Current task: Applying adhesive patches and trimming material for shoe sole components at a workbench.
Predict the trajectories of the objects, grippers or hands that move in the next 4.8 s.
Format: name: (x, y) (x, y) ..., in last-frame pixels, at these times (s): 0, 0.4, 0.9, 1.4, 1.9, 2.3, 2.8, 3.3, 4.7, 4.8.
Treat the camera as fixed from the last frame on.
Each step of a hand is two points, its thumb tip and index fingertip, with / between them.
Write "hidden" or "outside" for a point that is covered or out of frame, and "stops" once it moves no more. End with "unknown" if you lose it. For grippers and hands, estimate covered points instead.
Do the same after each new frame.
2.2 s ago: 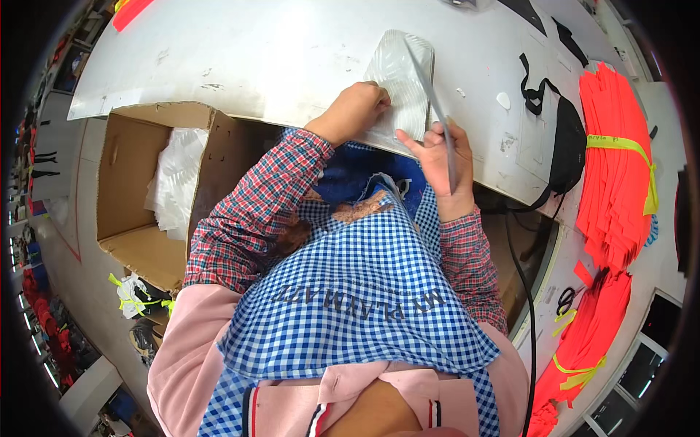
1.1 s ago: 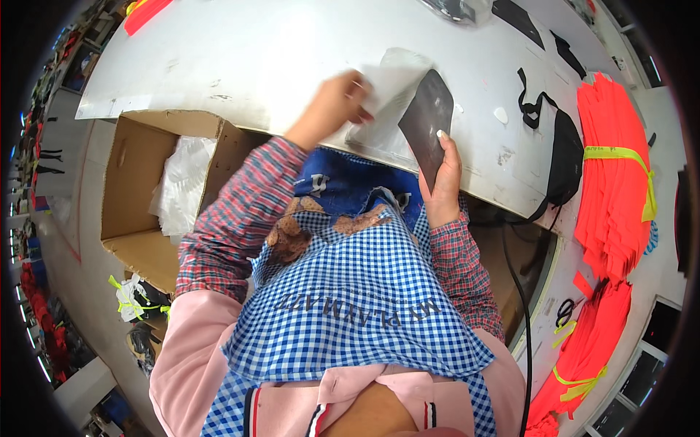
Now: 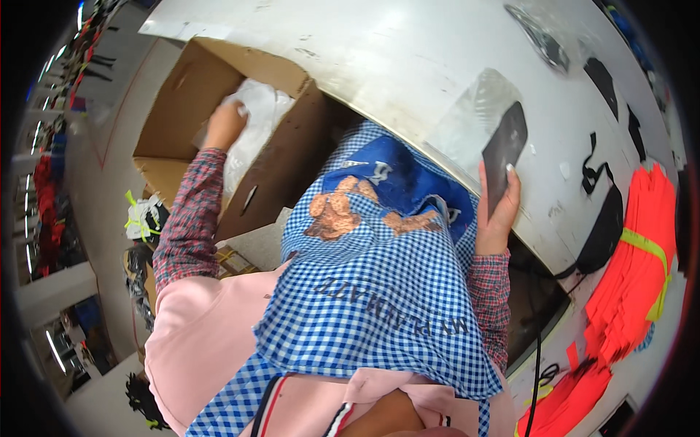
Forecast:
black slotted template: (503, 153) (499, 152) (497, 153) (494, 154) (488, 123) (482, 126) (480, 125) (483, 127) stops
small white chalk piece: (510, 167) (506, 168) (505, 169) (512, 168) (497, 131) (499, 137) (502, 143) (506, 144) (478, 135) (479, 135)
left hand: (246, 113)/(241, 105) (448, 135)/(455, 101) (448, 141)/(457, 112) (449, 140)/(455, 113) (450, 117)/(453, 95) (449, 166)/(460, 132) (451, 167)/(459, 131) (459, 147)/(463, 120) (467, 127)/(480, 109) (467, 127)/(481, 110)
right hand: (513, 168)/(503, 157) (511, 170)/(501, 158) (510, 172)/(502, 164) (515, 171)/(507, 164) (499, 132)/(498, 133) (499, 137)/(501, 140) (503, 144)/(504, 145) (506, 143)/(507, 144) (479, 132)/(483, 138) (479, 133)/(483, 139)

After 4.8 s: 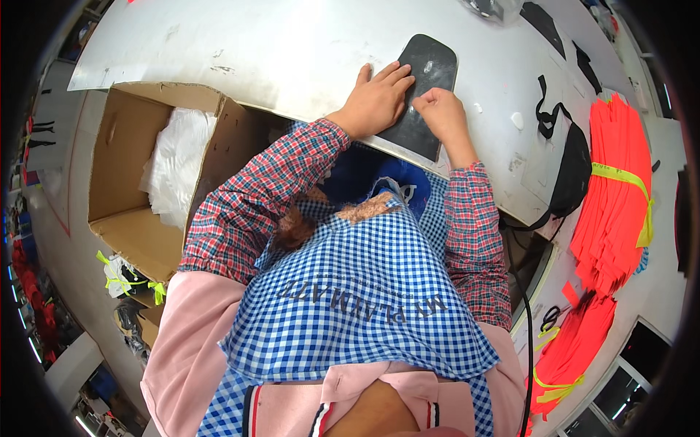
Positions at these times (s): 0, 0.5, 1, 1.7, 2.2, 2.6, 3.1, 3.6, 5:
black slotted template: (421, 93) (421, 93) (421, 93) (421, 93) (418, 85) (469, 102) (449, 116) (457, 122) (443, 116)
small white chalk piece: (413, 104) (427, 55) (422, 59) (436, 78) (420, 86) (485, 106) hidden hidden (456, 122)
right hand: (413, 102)/(419, 106) (426, 52)/(431, 59) (424, 55)/(431, 61) (439, 76)/(444, 80) (423, 87)/(426, 89) (486, 108)/(480, 105) (461, 130)/(455, 133) (469, 131)/(462, 126) (461, 124)/(449, 116)

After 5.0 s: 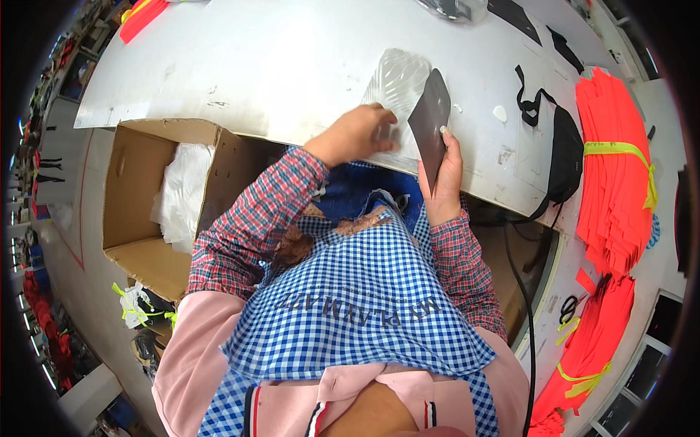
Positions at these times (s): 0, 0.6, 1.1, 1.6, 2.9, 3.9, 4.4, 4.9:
black slotted template: (430, 126) (426, 127) (424, 126) (424, 127) (401, 104) stops
small white chalk piece: (443, 130) (439, 132) (438, 132) (441, 131) (407, 105) (421, 110) (422, 110) (396, 113)
translucent patterned sheet: (396, 101) (251, 34) (146, 155) (151, 186) (187, 191) hidden hidden hidden
left hand: (391, 144)/(390, 124) (187, 71)/(196, 69) (165, 191)/(164, 190) (164, 187)/(158, 185) (375, 156)/(378, 126) (376, 144)/(371, 115) (378, 109)/(386, 88) (381, 111)/(389, 89)
right hand: (448, 131)/(435, 125) (441, 133)/(429, 126) (442, 131)/(427, 125) (443, 128)/(430, 124) (410, 105)/(412, 108) (421, 110)/(425, 111) (422, 111)/(425, 114) (398, 112)/(402, 116)

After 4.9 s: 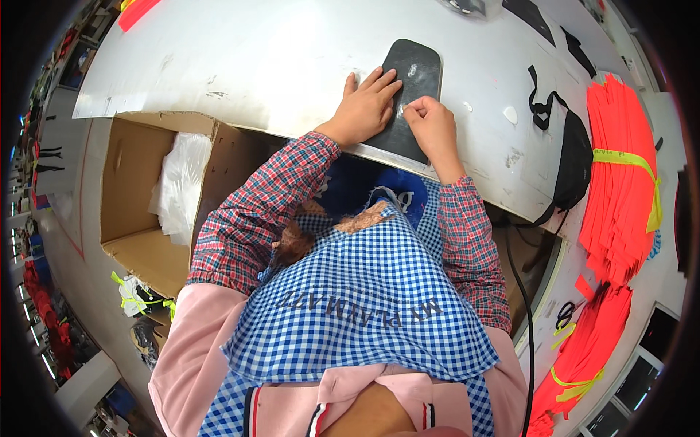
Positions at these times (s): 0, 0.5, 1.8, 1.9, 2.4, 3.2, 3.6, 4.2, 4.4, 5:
black slotted template: (408, 96) (408, 96) (408, 96) (408, 96) (408, 96) (408, 96) (408, 96) (430, 97) (463, 102) (414, 119)
small white chalk piece: (405, 108) (404, 111) (416, 73) (415, 82) (403, 111) (425, 104) (422, 107) (432, 105) (478, 111) (460, 121)
right hand: (407, 107)/(410, 111) (404, 107)/(410, 108) (415, 71)/(420, 77) (414, 81)/(417, 88) (403, 106)/(410, 110) (425, 104)/(429, 106) (423, 108)/(428, 110) (436, 106)/(435, 108) (478, 112)/(473, 110) (442, 135)/(437, 135)

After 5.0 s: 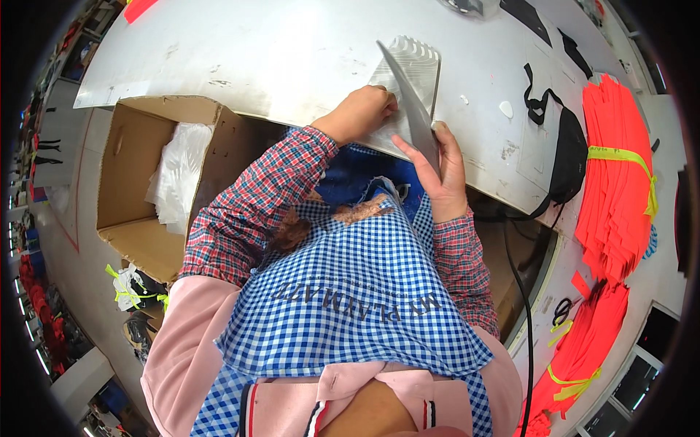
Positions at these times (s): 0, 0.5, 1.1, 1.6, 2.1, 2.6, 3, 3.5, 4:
black slotted template: (412, 107) (428, 104) (427, 104) (432, 102) (432, 99) (430, 101) (425, 104) (411, 93) (400, 92)
small white chalk piece: (457, 114) (440, 123) (438, 125) (444, 122) (444, 123) (441, 124) (439, 124) (416, 103) (428, 112)
translucent patterned sheet: (400, 93) (394, 82) (168, 64) (179, 170) (182, 175) (180, 169) (182, 170) (182, 170) hidden
left hand: (389, 111)/(391, 108) (397, 135)/(399, 112) (114, 99)/(120, 93) (186, 182)/(185, 180) (224, 201)/(218, 200) (213, 172)/(208, 162) (200, 159)/(195, 150) (366, 140)/(369, 105) (366, 144)/(377, 120)
right hand: (439, 127)/(435, 126) (446, 125)/(438, 120) (442, 127)/(434, 121) (446, 123)/(436, 118) (446, 123)/(435, 119) (443, 123)/(433, 118) (444, 124)/(435, 119) (419, 102)/(418, 105) (429, 112)/(432, 116)

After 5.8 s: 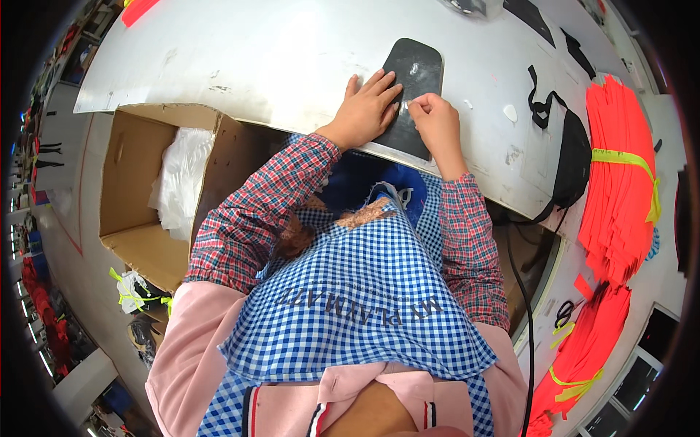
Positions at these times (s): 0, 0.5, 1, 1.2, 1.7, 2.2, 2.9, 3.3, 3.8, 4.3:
small white chalk piece: (407, 104) (406, 104) (410, 104) (409, 104) (408, 107) (407, 106) (418, 71) (418, 70) (428, 91) (416, 99)
right hand: (411, 103)/(413, 107) (406, 102)/(412, 106) (409, 103)/(411, 106) (409, 102)/(412, 104) (410, 108)/(414, 110) (409, 107)/(415, 110) (418, 66)/(424, 72) (418, 64)/(426, 68) (429, 90)/(435, 92) (422, 99)/(423, 102)

